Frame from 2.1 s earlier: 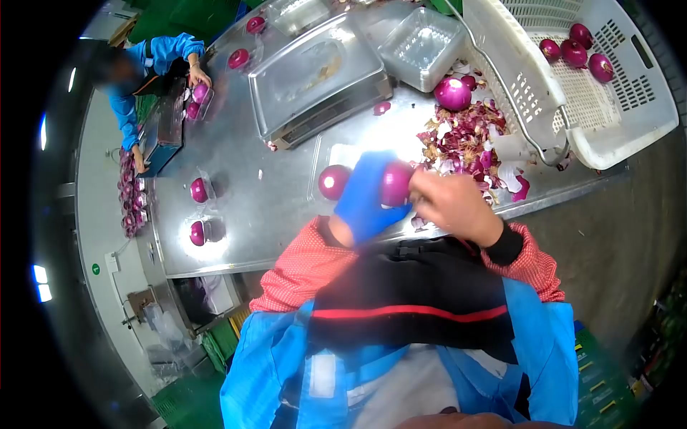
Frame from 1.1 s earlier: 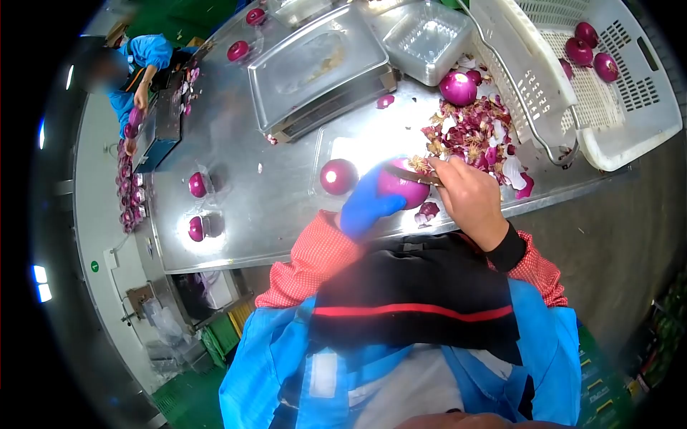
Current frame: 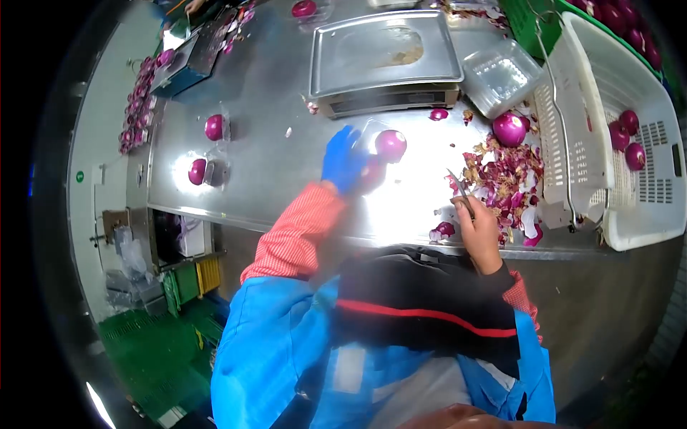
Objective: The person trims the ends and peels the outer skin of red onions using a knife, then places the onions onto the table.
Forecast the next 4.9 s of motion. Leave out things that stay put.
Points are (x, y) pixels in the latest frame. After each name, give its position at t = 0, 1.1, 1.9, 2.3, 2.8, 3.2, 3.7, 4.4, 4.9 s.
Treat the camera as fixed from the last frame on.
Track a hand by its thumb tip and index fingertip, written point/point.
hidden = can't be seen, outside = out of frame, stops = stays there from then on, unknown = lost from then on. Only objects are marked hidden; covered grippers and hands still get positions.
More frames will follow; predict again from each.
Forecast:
curved paring knife: (464, 195) (412, 166) (496, 203) (497, 209) (506, 220) hidden hidden (556, 232) (497, 228)
peeled red onion: (391, 146) (233, 69) stops
peeled red onion: (368, 172) (237, 81) stops
clear plastic tray: (377, 157) (237, 77) stops
clear plastic tray: (501, 77) (501, 77) (512, 68) (509, 82) hidden hidden hidden hidden hidden
large dark red onion: hidden hidden (585, 122) (585, 122) (585, 122) (591, 131) (574, 143) (522, 176) (469, 217)
left hand: (365, 155)/(357, 133) (260, 107)/(263, 106) (514, 107)/(510, 90) (507, 113)/(493, 110) (547, 128)/(564, 100) (611, 139)/(615, 125) (602, 139)/(598, 128) (555, 192)/(551, 152) (489, 242)/(495, 192)
right hand: (459, 206)/(459, 201) (409, 179)/(407, 175) (487, 211)/(484, 207) (492, 217)/(488, 213) (503, 228)/(502, 219) (527, 237)/(522, 227) (548, 243)/(543, 235) (547, 235)/(551, 225) (512, 230)/(515, 211)

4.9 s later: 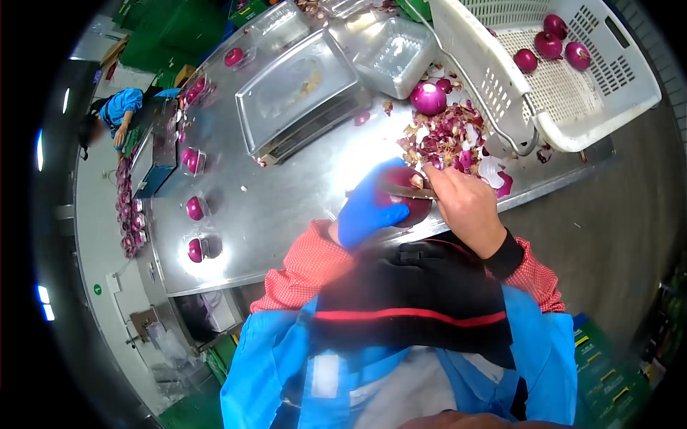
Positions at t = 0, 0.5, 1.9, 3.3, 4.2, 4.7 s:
curved paring knife: (423, 194) (450, 168) (468, 170) (463, 159) (444, 188) (437, 176)
large dark red onion: (403, 196) (403, 190) (401, 177) (410, 179) (407, 175) (404, 174)
left hand: (408, 210)/(404, 162) (411, 211)/(409, 153) (386, 167)/(402, 161) (411, 182)/(412, 156) (404, 163)/(420, 156) (406, 163)/(411, 152)
right hand: (443, 189)/(432, 170) (438, 190)/(443, 156) (458, 177)/(458, 170) (458, 173)/(450, 173) (464, 187)/(459, 165) (441, 181)/(440, 171)

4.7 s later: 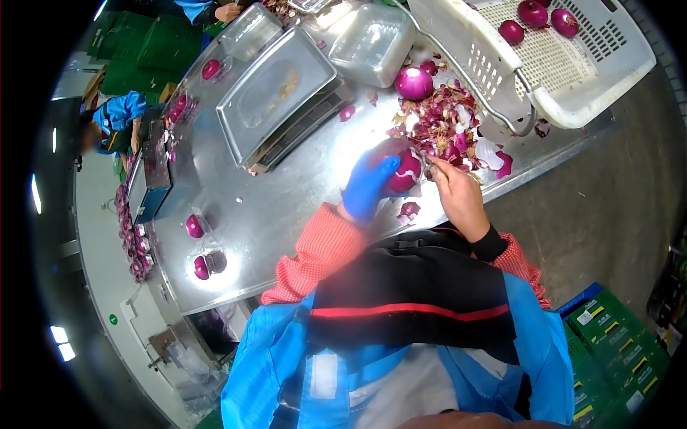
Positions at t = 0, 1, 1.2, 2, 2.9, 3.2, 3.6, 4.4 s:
curved paring knife: (432, 166) (429, 174) (414, 193) (435, 173) (447, 161) (444, 173) (445, 164) (451, 154)
large dark red onion: (396, 167) (398, 181) (399, 188) (394, 154) (411, 164) (404, 159) (410, 165) (412, 181)
left hand: (395, 158)/(400, 145) (397, 168)/(412, 157) (412, 183)/(417, 172) (388, 149)/(399, 129) (408, 161)/(412, 140) (400, 157)/(406, 136) (408, 165)/(407, 141) (419, 186)/(419, 160)
right hand: (436, 172)/(434, 160) (427, 181)/(430, 159) (431, 181)/(428, 174) (451, 181)/(451, 154) (442, 169)/(448, 146) (456, 184)/(457, 158) (446, 171)/(447, 158) (453, 157)/(459, 157)

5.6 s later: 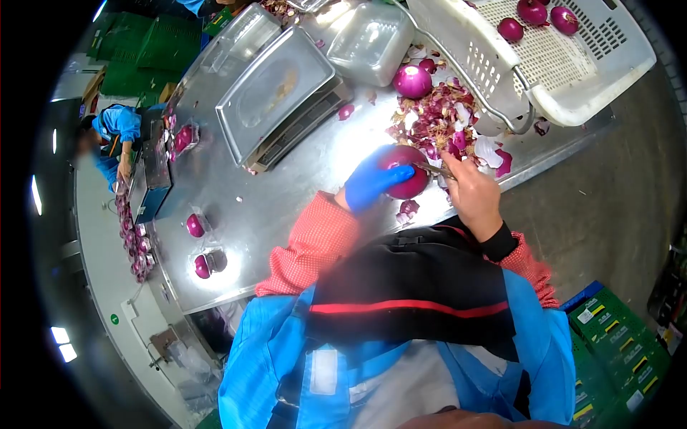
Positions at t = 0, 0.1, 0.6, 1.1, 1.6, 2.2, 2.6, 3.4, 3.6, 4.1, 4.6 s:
curved paring knife: (439, 171) (435, 163) (451, 144) (440, 150) (431, 167) (425, 186) (454, 149) (449, 155) (455, 153) (435, 167) (443, 161)
large dark red onion: (404, 173) (402, 168) (403, 173) (418, 185) (412, 169) (410, 175) (408, 174) (404, 174) (405, 174) (403, 177) (412, 183)
left hand: (410, 169)/(413, 151) (407, 163)/(410, 149) (407, 162)/(416, 157) (415, 186)/(421, 159) (403, 165)/(419, 149) (416, 176)/(420, 156) (411, 181)/(415, 150) (412, 178)/(408, 149) (410, 175)/(410, 150) (404, 177)/(405, 153) (413, 195)/(407, 143)
right hand: (449, 180)/(448, 154) (440, 174)/(441, 158) (448, 155)/(449, 145) (441, 163)/(441, 151) (432, 164)/(444, 143) (442, 173)/(444, 169) (449, 161)/(456, 143) (453, 172)/(455, 158) (451, 162)/(452, 152) (436, 172)/(443, 165) (432, 172)/(439, 146)

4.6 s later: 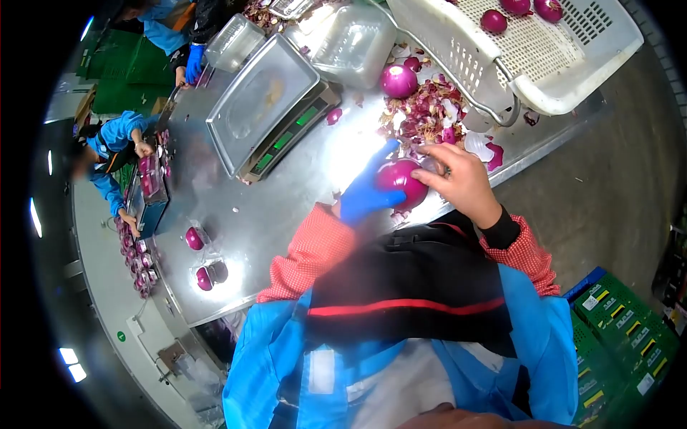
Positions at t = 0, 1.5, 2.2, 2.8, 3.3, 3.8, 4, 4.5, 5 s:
curved paring knife: (432, 161) (412, 181) (430, 171) (430, 161) (461, 142) (422, 163) (428, 149) (420, 175) (458, 156)
large dark red onion: (401, 184) (396, 181) (399, 187) (414, 200) (378, 170) (400, 183) (402, 185) (397, 183) (388, 193)
left hand: (403, 197)/(394, 145) (402, 192)/(393, 154) (408, 204)/(399, 153) (418, 218)/(401, 155) (350, 157)/(383, 151) (382, 168)/(407, 162) (401, 190)/(402, 153) (392, 189)/(398, 150) (382, 220)/(395, 154)
right hand: (421, 172)/(426, 146) (422, 182)/(425, 169) (417, 179)/(422, 158) (423, 167)/(433, 164) (455, 148)/(459, 135) (414, 186)/(417, 153) (421, 164)/(425, 154) (440, 181)/(432, 162) (461, 164)/(462, 148)

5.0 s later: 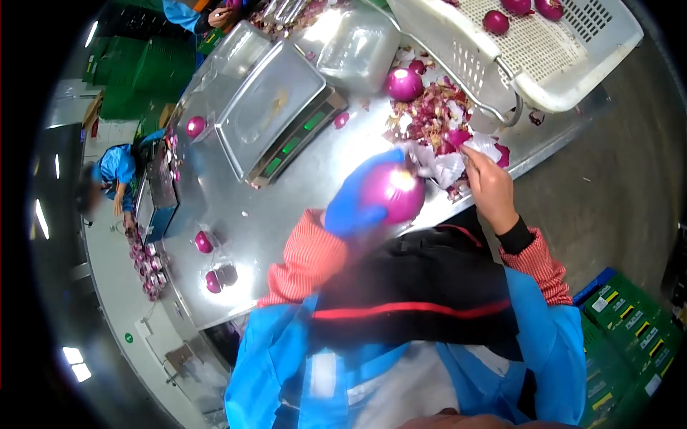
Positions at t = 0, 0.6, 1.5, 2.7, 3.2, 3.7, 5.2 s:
curved paring knife: (464, 157) (425, 173) (449, 165) (416, 174) (407, 173) (425, 161) (447, 131)
large dark red onion: (393, 193) (400, 177) (405, 187) (390, 207) (382, 211) (351, 207) hidden
partly peeled red onion: (404, 85) (404, 85) (404, 85) (404, 85) (404, 85) (404, 85) (416, 141)
left hand: (387, 219)/(400, 155) (410, 200)/(395, 141) (411, 210)/(406, 149) (394, 225)/(389, 173) (378, 227)/(383, 174) (365, 217)/(343, 179) (397, 146)/(409, 119)
right hand: (467, 165)/(467, 148) (448, 174)/(446, 166) (438, 202)/(440, 198) (418, 203)/(416, 195) (407, 195)/(397, 182) (416, 186)/(416, 185) (437, 145)/(430, 135)

